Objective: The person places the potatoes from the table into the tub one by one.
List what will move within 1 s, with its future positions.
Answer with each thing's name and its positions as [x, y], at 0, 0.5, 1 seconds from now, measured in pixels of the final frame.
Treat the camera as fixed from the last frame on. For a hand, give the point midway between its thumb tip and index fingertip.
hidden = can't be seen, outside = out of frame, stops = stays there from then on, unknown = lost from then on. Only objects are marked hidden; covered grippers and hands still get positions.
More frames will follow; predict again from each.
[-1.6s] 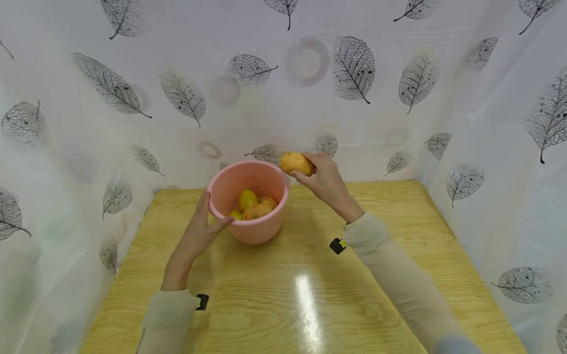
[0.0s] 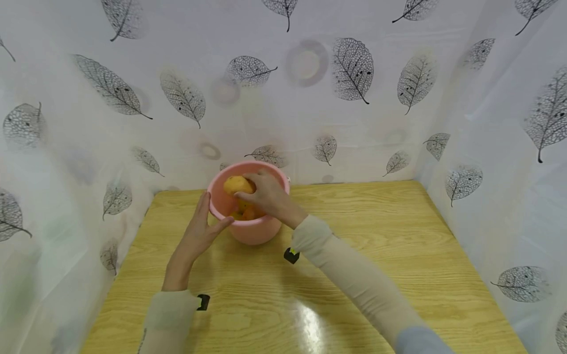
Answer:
yellow potato: [238, 186] [234, 204] [237, 212]

